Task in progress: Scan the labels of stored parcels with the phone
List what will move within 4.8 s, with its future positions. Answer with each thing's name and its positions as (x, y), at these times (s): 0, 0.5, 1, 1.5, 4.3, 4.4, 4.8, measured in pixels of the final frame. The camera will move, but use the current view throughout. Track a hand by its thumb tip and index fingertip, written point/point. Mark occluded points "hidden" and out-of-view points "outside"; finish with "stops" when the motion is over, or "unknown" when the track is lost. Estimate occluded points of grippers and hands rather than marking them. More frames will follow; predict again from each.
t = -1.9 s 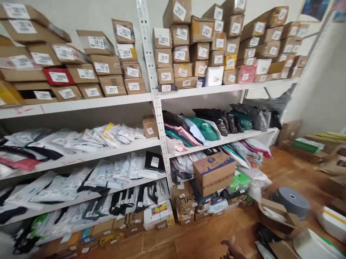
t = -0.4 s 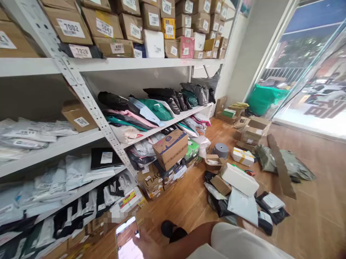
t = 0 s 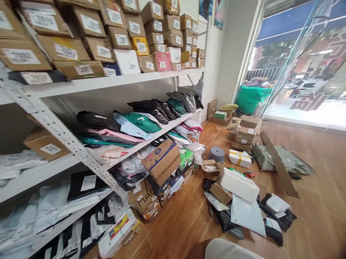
smartphone: hidden (184, 208) (194, 189) (190, 197) outside outside outside

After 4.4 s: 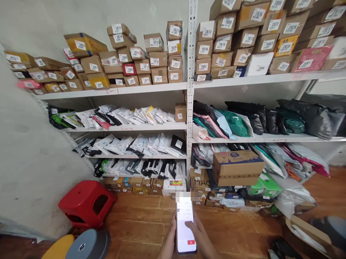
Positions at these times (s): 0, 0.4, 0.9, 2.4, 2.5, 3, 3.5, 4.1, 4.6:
smartphone: (185, 224) (185, 219) (184, 216) (187, 217) (187, 217) (187, 218) (187, 217) (183, 215) (180, 212)
left hand: (175, 215)/(186, 213) (175, 214)/(181, 210) (175, 213)/(181, 208) (182, 220)/(179, 205) (183, 222)/(179, 206) (184, 223)/(179, 207) (179, 225)/(181, 208) (176, 222)/(178, 207) (174, 217)/(177, 204)
right hand: (186, 219)/(183, 213) (185, 216)/(184, 210) (192, 217)/(185, 211) (194, 221)/(187, 208) (194, 220)/(187, 209) (191, 232)/(187, 211) (192, 221)/(187, 211) (184, 225)/(183, 212) (182, 214)/(180, 209)

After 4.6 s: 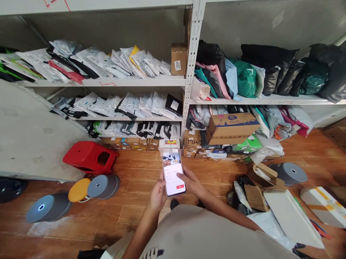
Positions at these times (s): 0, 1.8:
smartphone: (174, 174) (174, 108)
left hand: (167, 180)/(171, 167) (163, 109)/(161, 108)
right hand: (176, 176)/(174, 170) (181, 106)/(176, 107)

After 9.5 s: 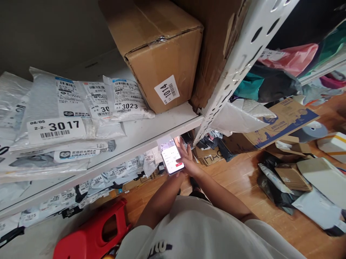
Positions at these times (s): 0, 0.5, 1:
smartphone: hidden (174, 162) (164, 181)

